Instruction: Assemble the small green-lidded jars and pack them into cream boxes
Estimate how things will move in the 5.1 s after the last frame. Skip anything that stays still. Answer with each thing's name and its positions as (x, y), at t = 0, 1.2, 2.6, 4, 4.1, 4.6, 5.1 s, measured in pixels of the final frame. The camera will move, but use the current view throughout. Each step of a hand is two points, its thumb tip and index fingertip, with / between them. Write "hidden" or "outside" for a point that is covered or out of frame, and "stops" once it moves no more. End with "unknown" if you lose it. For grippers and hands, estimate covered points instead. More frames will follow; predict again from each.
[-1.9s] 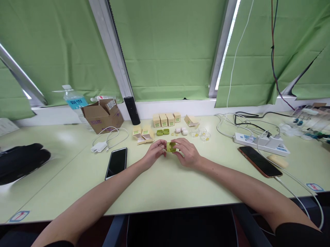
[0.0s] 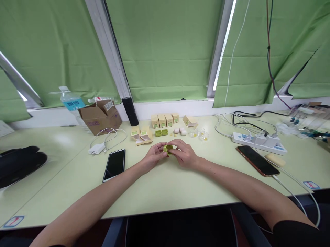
green jar lid: (168, 149) (163, 143) (166, 146) stops
white inner jar cup: (184, 132) (183, 131) (172, 146) (170, 147) stops
left hand: (168, 154)/(170, 145) (166, 147)/(163, 140) (166, 147)/(168, 141) (167, 151)/(167, 142) (167, 151)/(168, 142) (169, 153)/(168, 142) (170, 149)/(170, 139)
right hand: (172, 152)/(167, 153) (187, 134)/(184, 131) (171, 145)/(170, 146) (169, 147)/(168, 147) (169, 147)/(168, 147) (169, 147)/(167, 149) (173, 151)/(167, 145)

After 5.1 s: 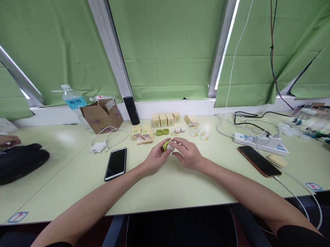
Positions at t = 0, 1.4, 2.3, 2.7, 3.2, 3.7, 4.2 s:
green jar lid: (166, 145) (166, 147) (165, 149) (165, 149) (166, 145) (159, 139) (159, 138)
white inner jar cup: (170, 147) (169, 149) (168, 150) (168, 150) (170, 146) (163, 139) (164, 139)
clear jar body: (194, 133) (194, 133) (194, 133) (194, 133) (194, 133) (202, 136) (186, 147)
left hand: (171, 149)/(171, 138) (172, 151)/(172, 143) (172, 152)/(174, 146) (173, 152)/(174, 146) (168, 149)/(172, 142) (163, 142)/(161, 135) (165, 143)/(161, 134)
right hand: (174, 151)/(168, 144) (173, 152)/(167, 147) (171, 154)/(167, 147) (172, 153)/(166, 146) (172, 150)/(172, 140) (200, 139)/(206, 136) (188, 152)/(186, 147)

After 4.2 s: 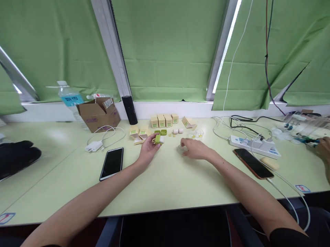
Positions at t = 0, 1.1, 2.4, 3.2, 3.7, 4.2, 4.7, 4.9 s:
green jar lid: (157, 139) (166, 149) (164, 152) (164, 153) (165, 150) (165, 150) (166, 150) (167, 153)
clear jar body: (184, 148) (166, 155) (165, 157) (166, 157) (166, 155) (166, 156) stops
small cream box: (189, 123) (189, 123) (189, 123) (189, 123) (189, 123) (187, 123) (188, 110) (181, 110)
left hand: (163, 144)/(159, 135) (161, 151)/(172, 145) (163, 154)/(171, 149) (166, 159)/(166, 147) (165, 154)/(165, 143) (168, 150)/(167, 150) (166, 157)/(167, 145) (168, 154)/(166, 141)
right hand: (185, 154)/(183, 148) (170, 158)/(167, 153) (170, 158)/(166, 153) (170, 158)/(167, 153) (172, 155)/(168, 148) (186, 125)/(188, 121) (190, 118)/(187, 112) (183, 120)/(182, 111)

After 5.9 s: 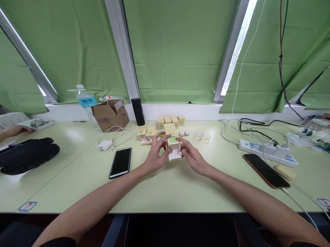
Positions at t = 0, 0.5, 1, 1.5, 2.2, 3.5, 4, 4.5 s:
left hand: (170, 148)/(171, 137) (171, 149)/(173, 139) (175, 163)/(175, 137) (171, 151)/(172, 141) (172, 154)/(172, 142) (173, 155)/(172, 144) (174, 154)/(171, 145) (173, 153)/(171, 146)
right hand: (182, 150)/(176, 140) (179, 151)/(175, 141) (181, 148)/(179, 138) (180, 151)/(176, 141) (178, 154)/(175, 141) stops

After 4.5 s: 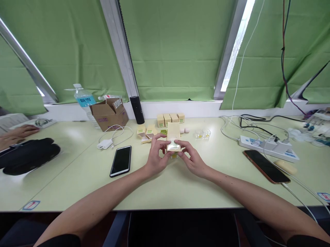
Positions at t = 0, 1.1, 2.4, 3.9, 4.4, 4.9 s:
green jar lid: (174, 154) (174, 154) (186, 145) (178, 149) stops
clear jar body: (174, 158) (174, 158) (185, 150) hidden hidden hidden
small cream box: (174, 142) (169, 136) (172, 147) (178, 155) stops
left hand: (173, 150)/(171, 144) (170, 145)/(164, 138) (170, 150)/(168, 138) (174, 156)/(174, 148) (175, 156)/(175, 144) (174, 155)/(172, 146)
right hand: (178, 151)/(174, 142) (176, 158)/(170, 142) (186, 149)/(185, 144) (183, 148)/(180, 149) (180, 149)/(178, 152) (184, 145)/(182, 147)

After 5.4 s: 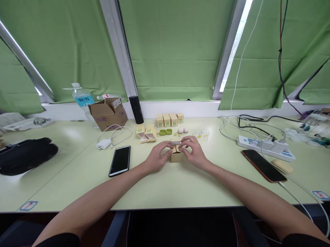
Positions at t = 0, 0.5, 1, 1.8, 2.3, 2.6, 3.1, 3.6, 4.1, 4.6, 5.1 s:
small cream box: (176, 154) (176, 155) (176, 155) (176, 154) (176, 152) (178, 147) (178, 147) (188, 116) (186, 118) hidden hidden
left hand: (172, 151)/(173, 150) (174, 149)/(169, 141) (172, 152)/(172, 151) (168, 152)/(173, 155) (164, 150)/(169, 146) (162, 149)/(166, 147) (163, 150)/(168, 148) (165, 150)/(170, 148) (167, 151)/(172, 149) (168, 152)/(173, 153) (166, 151)/(171, 150)
right hand: (181, 148)/(179, 148) (180, 150)/(179, 146) (181, 150)/(179, 151) (182, 152)/(180, 156) (183, 150)/(182, 153) (189, 138)/(190, 140) (181, 151)/(180, 139) (190, 118)/(190, 112) (188, 123)/(184, 120) (186, 126)/(182, 122) (181, 148)/(179, 147)

